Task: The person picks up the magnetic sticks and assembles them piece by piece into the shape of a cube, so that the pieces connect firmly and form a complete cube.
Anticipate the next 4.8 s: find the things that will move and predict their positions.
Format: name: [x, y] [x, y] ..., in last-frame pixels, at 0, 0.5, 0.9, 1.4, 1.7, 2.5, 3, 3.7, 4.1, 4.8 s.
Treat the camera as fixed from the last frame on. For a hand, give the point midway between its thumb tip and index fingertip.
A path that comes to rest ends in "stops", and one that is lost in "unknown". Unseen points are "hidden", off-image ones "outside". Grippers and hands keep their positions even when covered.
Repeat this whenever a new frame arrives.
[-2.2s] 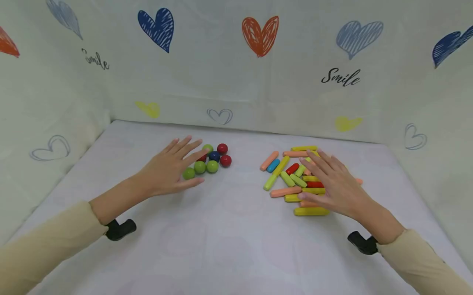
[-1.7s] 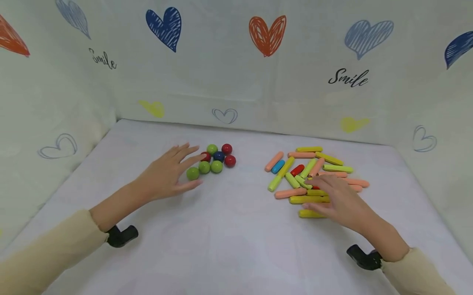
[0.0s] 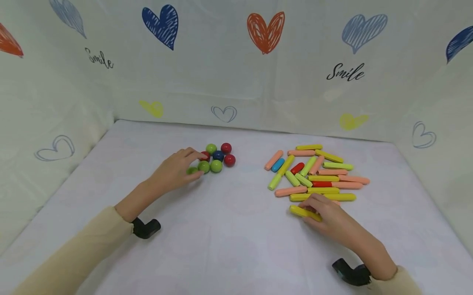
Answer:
yellow magnetic stick: [305, 213] [278, 211] [255, 212] [249, 212] [249, 212] [249, 212] [246, 212] [240, 211] [238, 212] [234, 214]
green magnetic ball: [204, 166] [204, 166] [204, 166] [204, 166] [204, 166] [208, 169] [217, 201] [218, 209] [217, 209] [212, 211]
left hand: [200, 166] [201, 167] [202, 168] [205, 167] [204, 167] [209, 172] [217, 204] [218, 211] [217, 212] [220, 217]
right hand: [300, 216] [273, 214] [249, 216] [242, 215] [242, 216] [241, 216] [239, 216] [237, 213] [236, 216] [231, 218]

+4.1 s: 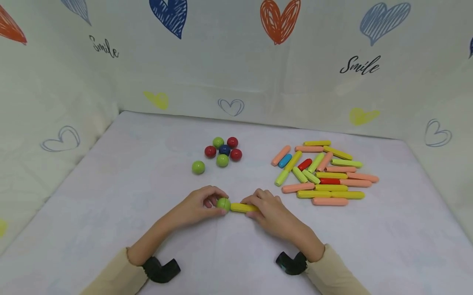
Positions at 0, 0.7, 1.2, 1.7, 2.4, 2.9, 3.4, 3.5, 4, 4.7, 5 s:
red magnetic ball: [236, 155] [236, 155] [236, 155] [236, 155] [236, 155] [235, 155] [242, 164] [244, 169] [258, 188] [271, 210] [270, 212]
right hand: [242, 212] [237, 214] [241, 200] [238, 162] [232, 156] [232, 157] [239, 167] [241, 170] [256, 191] [268, 216] [267, 217]

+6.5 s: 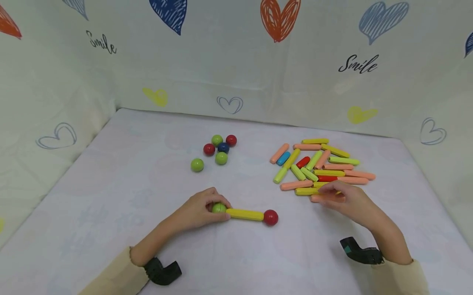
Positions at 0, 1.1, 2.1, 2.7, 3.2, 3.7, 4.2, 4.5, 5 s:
yellow magnetic stick: [245, 215] [244, 222] [243, 221] [242, 221] [241, 227] stops
green magnetic ball: [219, 209] [218, 215] [217, 214] [216, 214] [214, 222] [214, 231] [218, 227] stops
red magnetic ball: [271, 217] [271, 223] [269, 223] [269, 223] [268, 228] stops
peach magnetic stick: [325, 199] [326, 200] [296, 190] [274, 202] [266, 200] stops
left hand: [227, 216] [227, 223] [227, 223] [225, 224] [222, 231] [223, 232] [216, 200] [192, 169] [190, 163]
right hand: [318, 199] [326, 205] [295, 189] [270, 205] [264, 206] stops

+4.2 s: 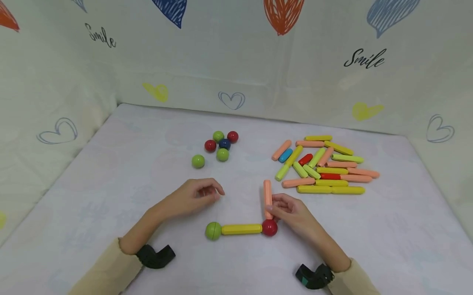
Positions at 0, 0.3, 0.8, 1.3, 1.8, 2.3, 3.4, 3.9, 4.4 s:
green magnetic ball: [198, 161] [198, 161] [198, 161] [198, 161] [202, 163] [227, 173] [258, 177] [260, 177] [266, 180]
left hand: [217, 198] [193, 166] [190, 160] [195, 161] [197, 162] [224, 174] [254, 177] [256, 177] [250, 187]

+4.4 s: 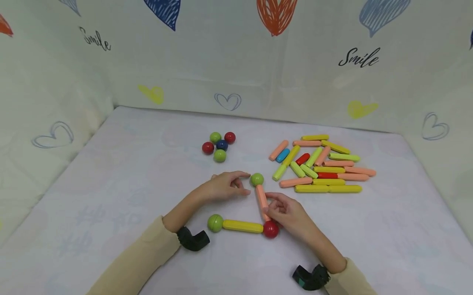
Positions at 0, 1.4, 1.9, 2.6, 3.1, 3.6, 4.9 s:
green magnetic ball: [215, 223] [210, 233] stops
yellow magnetic stick: [312, 188] [312, 188] [312, 188] [314, 194] [315, 193] [316, 186] [255, 160]
left hand: [247, 188] [228, 238] stops
right hand: [262, 204] [270, 204] [309, 187] [315, 197] [315, 196] [315, 190] [259, 169]

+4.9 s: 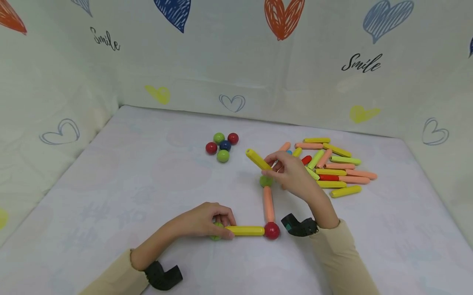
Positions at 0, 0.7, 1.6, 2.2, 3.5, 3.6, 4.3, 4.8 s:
yellow magnetic stick: [259, 161] [250, 173] [251, 180] stops
left hand: [232, 236] [231, 236] [230, 233] [225, 188] [221, 155] [221, 155] [222, 156] [219, 163]
right hand: [263, 169] [255, 179] [255, 185] stops

